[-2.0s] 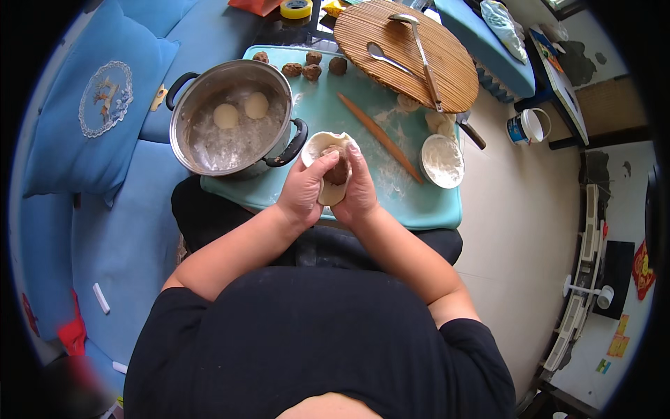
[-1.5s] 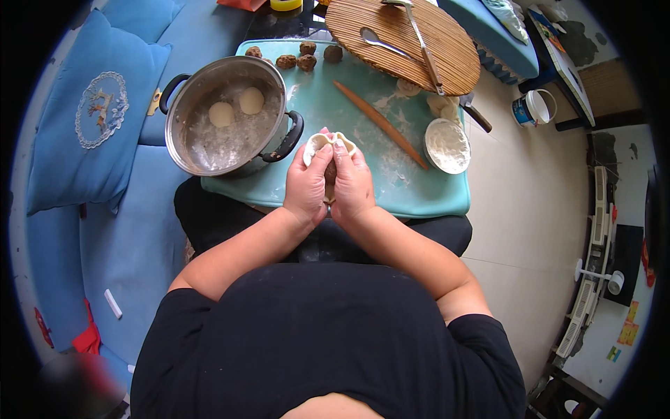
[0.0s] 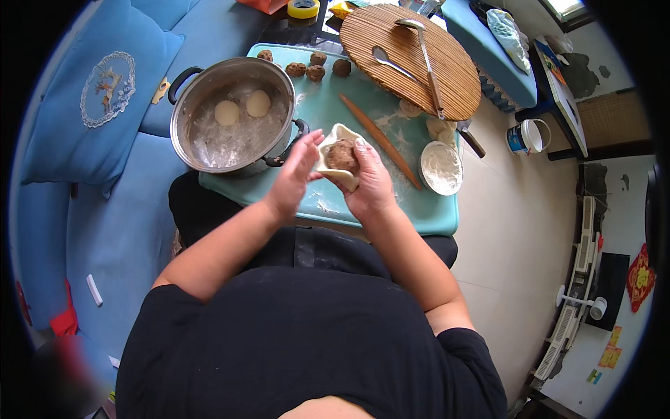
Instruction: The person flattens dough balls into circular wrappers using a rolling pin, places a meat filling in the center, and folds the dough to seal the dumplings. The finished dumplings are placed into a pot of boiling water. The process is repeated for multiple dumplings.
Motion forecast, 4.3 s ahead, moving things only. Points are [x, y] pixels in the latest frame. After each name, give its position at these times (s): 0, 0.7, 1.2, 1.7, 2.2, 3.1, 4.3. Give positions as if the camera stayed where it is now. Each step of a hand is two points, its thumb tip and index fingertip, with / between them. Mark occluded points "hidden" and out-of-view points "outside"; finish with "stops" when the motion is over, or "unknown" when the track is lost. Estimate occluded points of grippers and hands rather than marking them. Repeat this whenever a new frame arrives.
filled dough bun: [341, 157] [330, 164] [322, 162] [328, 183] [329, 193] [333, 205] [334, 190]
left hand: [311, 145]/[323, 135] [323, 157]/[322, 140] [320, 155]/[323, 142] [328, 166]/[334, 156] [331, 173]/[339, 167] [334, 175]/[347, 181] [336, 177]/[340, 169]
right hand: [357, 143]/[346, 138] [340, 152]/[338, 139] [335, 160]/[334, 141] [347, 162]/[348, 165] [350, 175]/[351, 168] [349, 181]/[348, 172] [356, 182]/[354, 174]

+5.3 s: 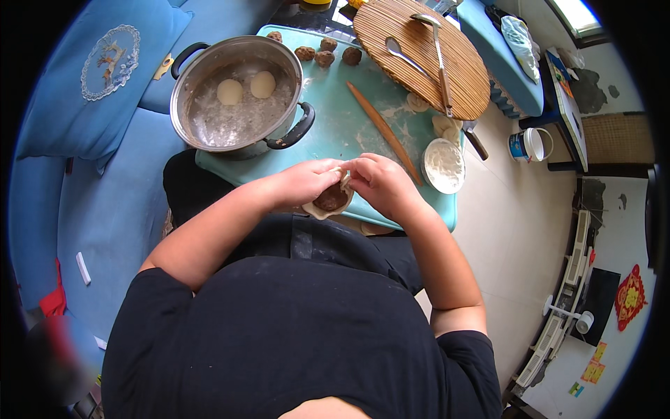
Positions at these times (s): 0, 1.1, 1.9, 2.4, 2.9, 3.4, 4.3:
filled dough bun: [331, 197] [331, 184] [332, 169] [335, 169] [335, 178] [333, 182] [334, 184]
left hand: [341, 173]/[346, 166] [339, 161]/[349, 158] [333, 157]/[341, 146] [336, 159]/[343, 145] [336, 164]/[343, 158] [336, 166]/[347, 157] [329, 150]/[347, 163]

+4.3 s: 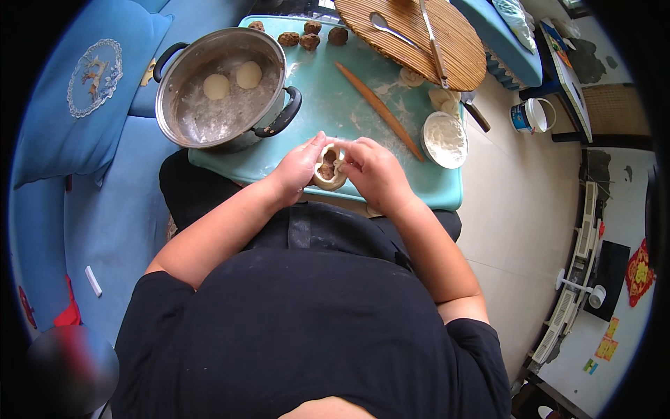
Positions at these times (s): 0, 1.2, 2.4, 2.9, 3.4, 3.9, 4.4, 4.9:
filled dough bun: [330, 168] [325, 163] [319, 178] [323, 171] [318, 168] [320, 176] [324, 175] [326, 173]
left hand: [321, 132]/[342, 144] [312, 123]/[338, 140] [326, 132]/[341, 161] [320, 130]/[340, 157] [310, 125]/[333, 149] [321, 127]/[340, 157] [324, 133]/[344, 161] [316, 125]/[351, 155]
right hand: [346, 165]/[340, 151] [343, 161]/[342, 152] [338, 177]/[336, 170] [341, 170]/[342, 164] [338, 172]/[335, 165] [338, 171]/[333, 165] [341, 172]/[337, 163] [338, 175]/[329, 149]

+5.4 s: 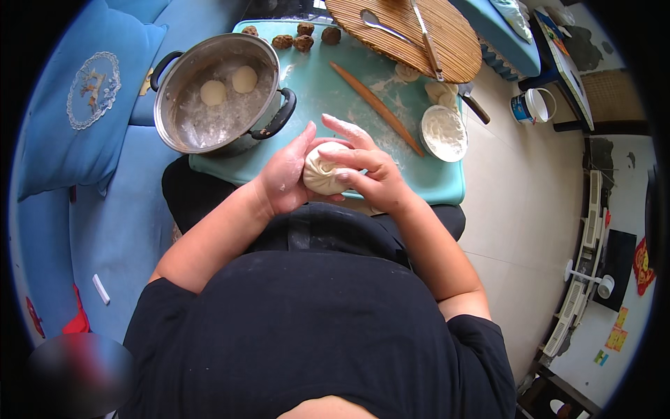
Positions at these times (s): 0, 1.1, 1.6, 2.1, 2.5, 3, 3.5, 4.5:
filled dough bun: [327, 170] [327, 161] [322, 147] [330, 140] [327, 123] [321, 118] [318, 119] [328, 122]
left hand: [310, 122]/[350, 142] [318, 120]/[342, 135] [329, 140]/[331, 119] [313, 104]/[339, 112] [305, 98]/[329, 97] [284, 89]/[323, 85] [286, 93]/[316, 90] [306, 96]/[334, 88]
right hand: [336, 184]/[323, 153] [338, 153]/[329, 120] [362, 128]/[334, 121] [356, 103]/[337, 97] [336, 106]/[327, 90] [322, 107]/[321, 89] [357, 88]/[339, 74] [334, 108]/[337, 93]

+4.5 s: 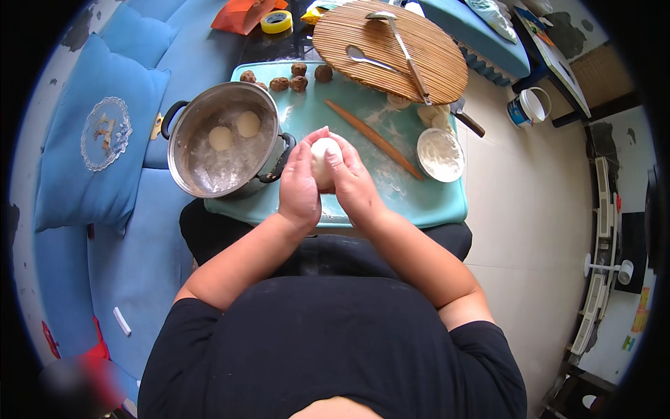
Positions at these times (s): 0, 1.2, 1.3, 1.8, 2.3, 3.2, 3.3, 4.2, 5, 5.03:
filled dough bun: [325, 162] [215, 169] [215, 170] [210, 167] stops
small lump of dough: [398, 101] [398, 101] [398, 101] [398, 101] [391, 104] [379, 109] [379, 113] [346, 182] [337, 179] [338, 181]
left hand: [301, 142]/[326, 131] [198, 193]/[186, 184] [197, 193]/[187, 183] [172, 203]/[160, 185] [213, 170]/[222, 155] [318, 216]/[316, 191] [311, 212]/[295, 176] [347, 158]/[348, 155] [330, 153]/[331, 157] [330, 156]/[331, 158]
right hand: [327, 150]/[330, 134] [218, 176]/[216, 162] [218, 178]/[215, 163] [208, 170]/[203, 154] [317, 101]/[323, 95] [374, 112]/[392, 99] [377, 118]/[390, 101] [354, 191]/[359, 179] [344, 182]/[344, 175] [342, 184]/[342, 177]

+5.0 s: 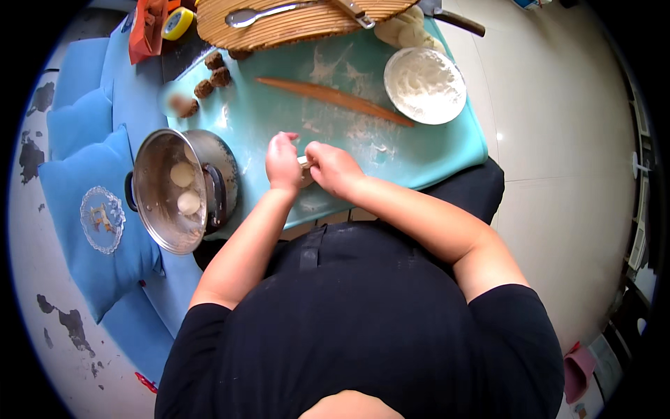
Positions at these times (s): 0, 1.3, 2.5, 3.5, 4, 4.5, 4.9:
small lump of dough: [305, 170] [304, 169] [303, 169] [295, 171] [288, 173] [282, 183] [286, 189]
wooden rolling pin: [336, 97] [336, 97] [336, 97] [336, 97] [336, 97] [336, 97] [325, 72]
left hand: [292, 136]/[296, 135] [296, 140]/[296, 134] [289, 140]/[290, 135] [283, 140]/[284, 138] [284, 141]/[282, 141] [291, 182]/[281, 164] [288, 187]/[276, 177]
right hand: [315, 165]/[313, 156] [317, 168]/[319, 150] [308, 169]/[310, 159] [300, 175]/[306, 164] [325, 176]/[320, 170] [354, 164]/[350, 133] [318, 135]/[331, 99]

